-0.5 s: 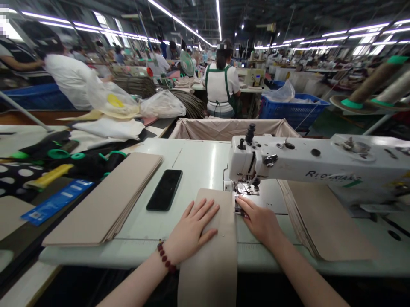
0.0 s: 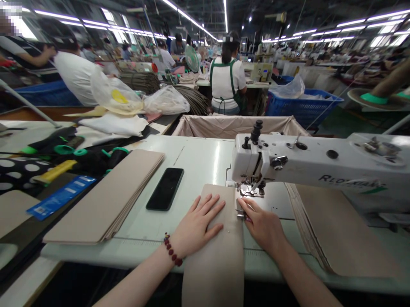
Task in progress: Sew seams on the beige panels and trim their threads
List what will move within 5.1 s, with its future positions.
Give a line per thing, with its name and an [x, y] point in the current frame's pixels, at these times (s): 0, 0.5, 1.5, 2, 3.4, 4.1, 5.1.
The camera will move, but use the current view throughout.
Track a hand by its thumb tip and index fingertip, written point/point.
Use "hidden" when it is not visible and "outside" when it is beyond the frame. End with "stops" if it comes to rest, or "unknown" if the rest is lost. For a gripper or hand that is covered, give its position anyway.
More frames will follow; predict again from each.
beige panel: [216, 243] [216, 244] [218, 227] [220, 209] [220, 166] hidden [220, 163]
left hand: [222, 225]/[226, 202] [220, 241]/[227, 216] unknown

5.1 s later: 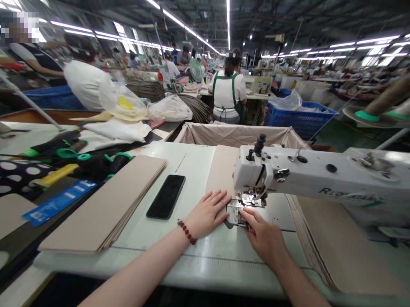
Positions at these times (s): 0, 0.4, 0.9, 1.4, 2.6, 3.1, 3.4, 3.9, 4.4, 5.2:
beige panel: [222, 171] [192, 226] [185, 268] [186, 270] [161, 237] [117, 200] [109, 200] stops
beige panel: [346, 247] [346, 247] [346, 247] [346, 247] hidden hidden hidden [210, 272] [216, 256] [219, 252]
thread snips: [247, 227] [248, 227] outside outside hidden hidden hidden [240, 221] [246, 225] [247, 226]
left hand: [229, 214]/[233, 197] [223, 204]/[221, 191] [223, 301]/[250, 281] [256, 287]/[257, 292] [131, 218]/[133, 221] [117, 171]/[113, 167] [173, 193]/[174, 179] [211, 264]/[220, 238] [222, 241]/[230, 219] [222, 241]/[230, 220]
right hand: [252, 227]/[241, 211] [252, 230]/[242, 214] outside outside unknown

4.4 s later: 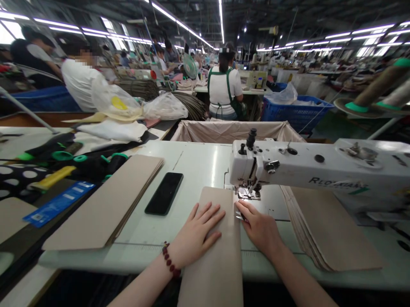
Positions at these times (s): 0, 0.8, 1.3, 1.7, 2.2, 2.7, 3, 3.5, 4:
beige panel: [214, 247] [216, 244] [217, 235] [218, 218] [219, 200] [218, 185] [219, 177] [219, 168] [218, 167]

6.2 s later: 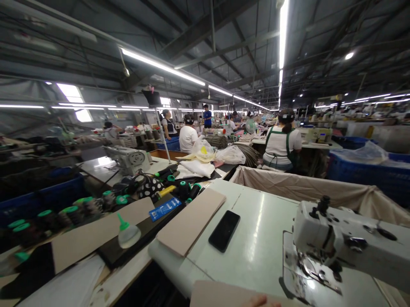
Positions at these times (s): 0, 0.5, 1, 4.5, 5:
beige panel: hidden [261, 304] outside [193, 216] [193, 216]

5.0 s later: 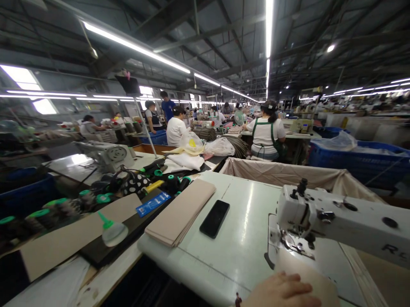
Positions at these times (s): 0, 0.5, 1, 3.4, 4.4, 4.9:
beige panel: [301, 281] [247, 289] [255, 290] [262, 250] [263, 223] [264, 212]
thread snips: hidden [284, 301] [292, 268] [291, 271] stops
left hand: outside/[322, 306] [249, 288]/[258, 269] [268, 272]/[277, 257] [270, 271]/[278, 254] [269, 268]/[278, 254] [273, 261]/[280, 244]

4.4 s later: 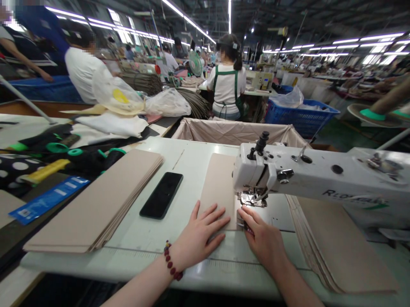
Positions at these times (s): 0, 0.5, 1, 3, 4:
beige panel: [220, 189] [221, 177] [222, 169] [216, 173] [209, 223]
thread snips: [246, 228] [246, 227] [248, 227] [241, 228] outside
left hand: [223, 235]/[233, 219] [227, 227]/[234, 208] [229, 216]/[233, 197] [227, 223]/[226, 196] [214, 281]/[215, 229]
right hand: [251, 228]/[239, 210] [251, 228]/[239, 209] [250, 227]/[239, 210] [244, 228]/[233, 216] outside

